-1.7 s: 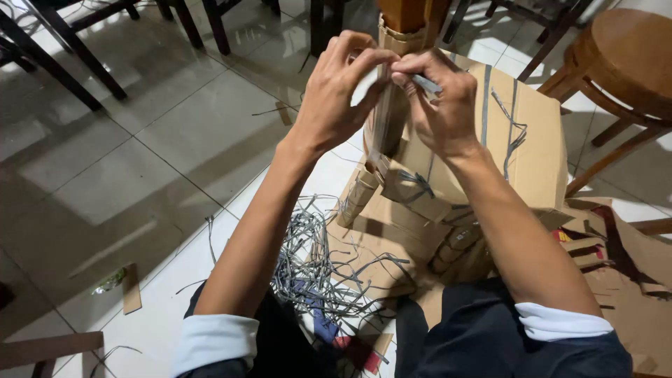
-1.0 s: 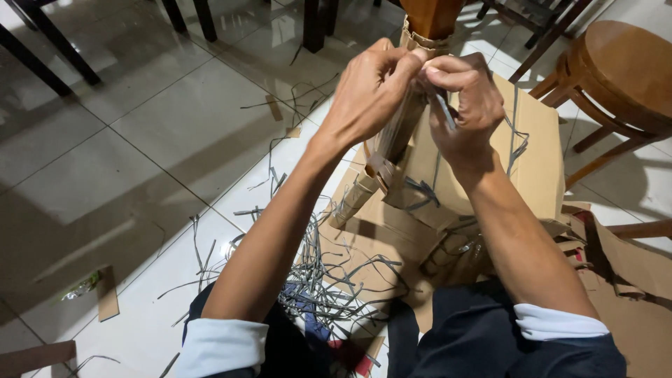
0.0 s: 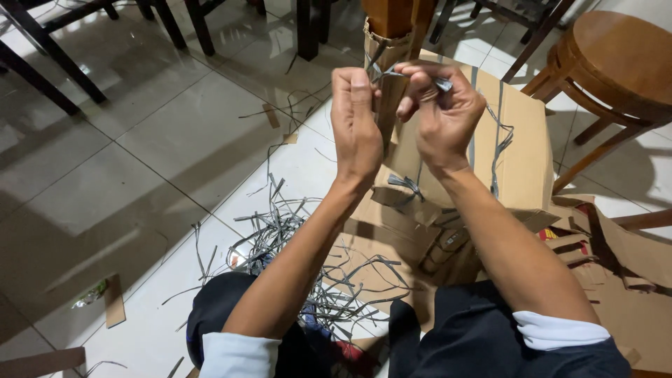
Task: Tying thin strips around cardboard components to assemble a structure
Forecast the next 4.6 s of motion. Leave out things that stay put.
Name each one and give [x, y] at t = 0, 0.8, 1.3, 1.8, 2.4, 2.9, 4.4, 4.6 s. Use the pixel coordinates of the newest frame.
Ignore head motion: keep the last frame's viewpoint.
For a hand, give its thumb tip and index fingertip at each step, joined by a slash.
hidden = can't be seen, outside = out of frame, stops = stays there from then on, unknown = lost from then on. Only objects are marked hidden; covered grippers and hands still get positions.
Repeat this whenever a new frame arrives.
grey plastic tying strip: [391, 72] [385, 56] [392, 59] [378, 59] [408, 69] [407, 54] [385, 60] [384, 60]
left hand: [362, 76]/[371, 88] [334, 27]/[333, 47] [332, 33]/[335, 50] [333, 32]/[333, 51] [399, 74]/[397, 68] [368, 66]/[373, 53] [383, 81]/[374, 65] [387, 76]/[379, 63]
right hand: [416, 73]/[408, 74] [461, 23]/[441, 51] [406, 69]/[409, 51] [399, 65]/[398, 62] [388, 72]/[390, 87] [389, 59]/[384, 52] [389, 63]/[390, 61] [391, 70]/[393, 61]

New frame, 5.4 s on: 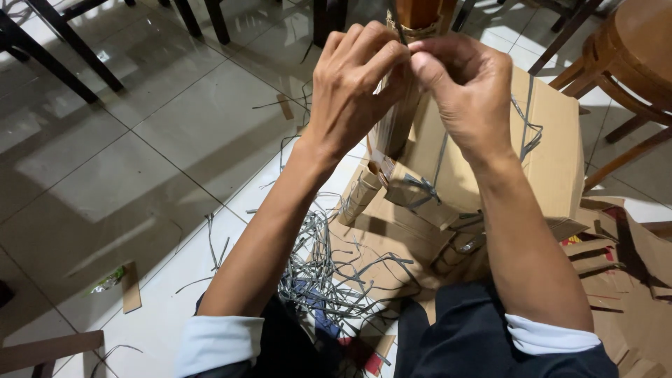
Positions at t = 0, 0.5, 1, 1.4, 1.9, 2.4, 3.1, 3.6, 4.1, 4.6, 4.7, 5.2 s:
grey plastic tying strip: [402, 40] [407, 49] [418, 58] [422, 55] [422, 53] hidden hidden hidden hidden hidden hidden hidden
tangled pile of grey strips: [315, 268] [315, 268] [315, 268] [315, 268] [315, 268] [315, 268] [260, 249] [282, 261] stops
left hand: [412, 55]/[403, 57] [403, 59]/[398, 67] [385, 69]/[378, 64] [402, 62]/[387, 61] [336, 87]/[307, 64] [209, 236]/[198, 219] [183, 298]/[171, 280] [199, 300]/[189, 276] [221, 281]/[214, 260] [278, 238]/[268, 225] [264, 247]/[260, 237] [245, 266]/[240, 257]
right hand: [414, 56]/[412, 49] [401, 64]/[411, 56] [434, 50]/[445, 56] [448, 35]/[451, 56] [489, 117]/[480, 128] [372, 302]/[371, 298] [277, 284]/[277, 270] [369, 267]/[361, 266] [333, 248]/[328, 237] [335, 237]/[332, 231] [369, 263]/[368, 266] [320, 291]/[320, 291]

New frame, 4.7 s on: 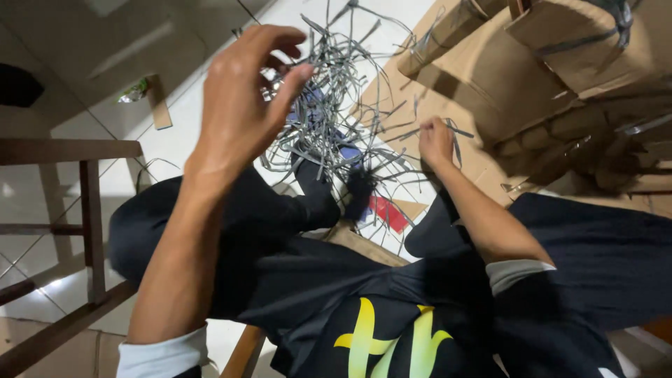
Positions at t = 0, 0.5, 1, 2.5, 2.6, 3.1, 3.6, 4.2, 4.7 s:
tangled pile of grey strips: [320, 105] [319, 100] [314, 72] [286, 87] [275, 80] [280, 84] [291, 84] [303, 77] [303, 77]
left hand: [312, 63]/[306, 45] [280, 91]/[274, 78] [301, 125]/[296, 95] [175, 35]/[177, 34] [90, 22]/[114, 44] [130, 13]/[145, 48] [153, 10]/[150, 48] [290, 98]/[306, 71] [179, 39]/[208, 50]
right hand: [424, 123]/[421, 126] [359, 144]/[359, 144] [311, 96]/[303, 79] unknown

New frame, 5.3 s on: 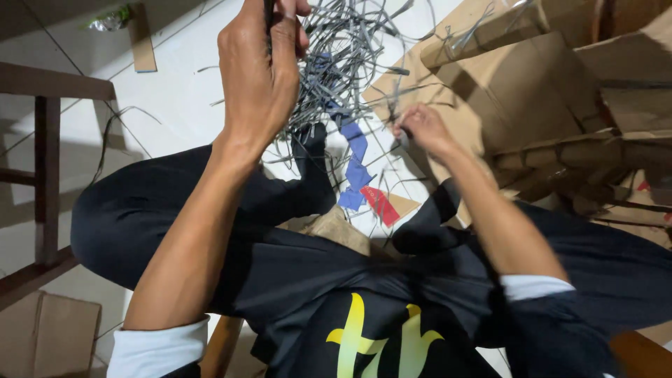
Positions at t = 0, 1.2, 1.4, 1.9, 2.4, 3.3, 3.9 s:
grey plastic tying strip: [397, 131] outside outside outside outside outside outside
left hand: [280, 20]/[296, 23] outside outside outside outside outside outside
right hand: [401, 123]/[406, 121] outside outside outside outside outside outside

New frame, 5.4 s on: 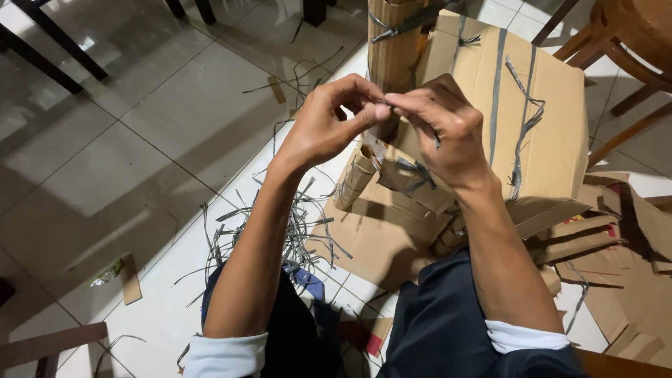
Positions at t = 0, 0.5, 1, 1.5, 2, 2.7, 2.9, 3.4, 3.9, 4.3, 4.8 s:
grey plastic tying strip: [388, 105] [385, 101] [386, 96] [383, 97] [393, 79] [402, 71] [402, 70] [388, 75] [382, 87] [443, 68] [425, 63]
left hand: [387, 109]/[382, 106] [386, 113]/[379, 100] [386, 97]/[381, 94] [375, 96]/[382, 96] [333, 76]/[337, 78] [337, 51]/[337, 56] [338, 51]/[338, 58] [337, 51]/[337, 58] [383, 119]/[383, 107] [424, 91]/[424, 61] [385, 89]/[383, 73]
right hand: [402, 110]/[391, 93] [396, 106]/[389, 92] [387, 102]/[388, 98] [394, 99]/[393, 96] [443, 72]/[445, 80] [422, 73]/[421, 70] [432, 67]/[430, 72] [408, 80]/[410, 75] [400, 69]/[402, 66] [417, 84]/[406, 95] [401, 70]/[399, 72]

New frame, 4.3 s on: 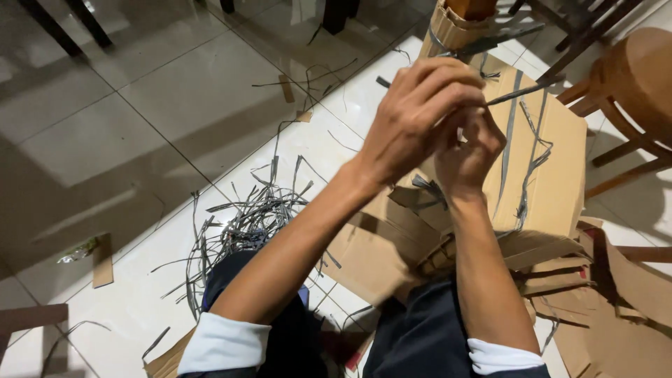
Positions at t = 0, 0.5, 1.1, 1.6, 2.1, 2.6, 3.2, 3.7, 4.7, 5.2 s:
grey plastic tying strip: [491, 100] [477, 92] [471, 97] [474, 98] [470, 92] [439, 103] [439, 104] [446, 100] [455, 94] [450, 97]
left hand: [472, 118]/[477, 90] [430, 110]/[432, 94] [437, 107]/[431, 97] [436, 108]/[445, 95] [432, 108]/[444, 100] [426, 109]/[442, 104] [439, 101]/[444, 99] [441, 113]/[440, 104] [404, 102]/[406, 102] [347, 97]/[340, 65]
right hand: [460, 110]/[446, 119] [453, 95]/[449, 96] [454, 95]/[456, 99] [455, 96]/[452, 96] [459, 96]/[457, 96] [455, 99]/[464, 95] [445, 103]/[446, 96] [449, 103]/[445, 102] [480, 93]/[480, 109] [516, 95]/[506, 98]

